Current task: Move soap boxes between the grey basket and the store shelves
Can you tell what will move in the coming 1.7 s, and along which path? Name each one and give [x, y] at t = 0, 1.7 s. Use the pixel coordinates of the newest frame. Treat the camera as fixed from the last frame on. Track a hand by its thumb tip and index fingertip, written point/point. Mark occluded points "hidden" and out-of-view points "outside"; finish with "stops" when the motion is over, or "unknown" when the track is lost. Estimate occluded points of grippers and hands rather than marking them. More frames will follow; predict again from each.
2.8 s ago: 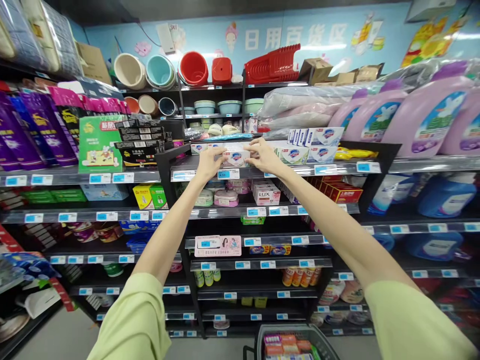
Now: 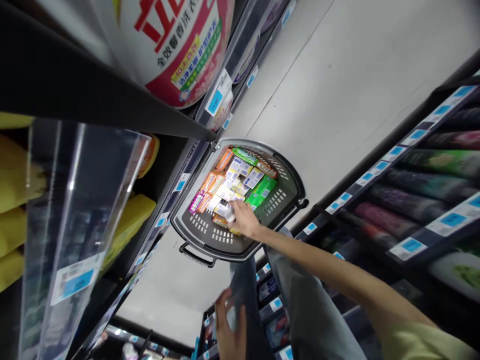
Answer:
white and yellow Safeguard soap box: [225, 210] [251, 190]
right hand: [231, 222]/[228, 208] [261, 186]/[254, 188]

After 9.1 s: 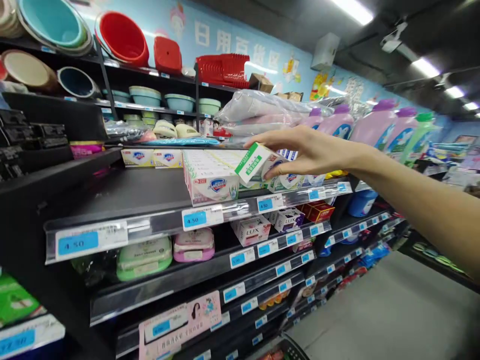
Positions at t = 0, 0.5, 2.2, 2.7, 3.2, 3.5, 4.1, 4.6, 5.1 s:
white and green Safeguard soap box: [197, 174] [258, 174] [253, 183] hidden hidden hidden hidden hidden hidden

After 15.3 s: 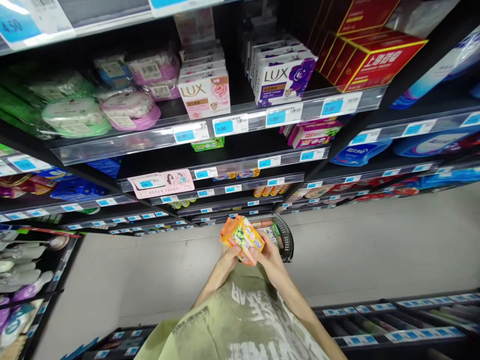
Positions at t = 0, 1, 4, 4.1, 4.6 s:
orange and white soap pack: [245, 238] [262, 260] hidden hidden hidden
orange and white soap pack: [229, 235] [253, 255] hidden hidden hidden
left hand: [238, 246]/[240, 231] [256, 247]/[259, 240] [263, 239]/[272, 234] [263, 256]/[270, 257] [272, 248]/[270, 242]
right hand: [249, 248]/[250, 232] [256, 246]/[255, 240] [287, 255]/[290, 251] [283, 249]/[287, 247] [278, 243]/[286, 244]

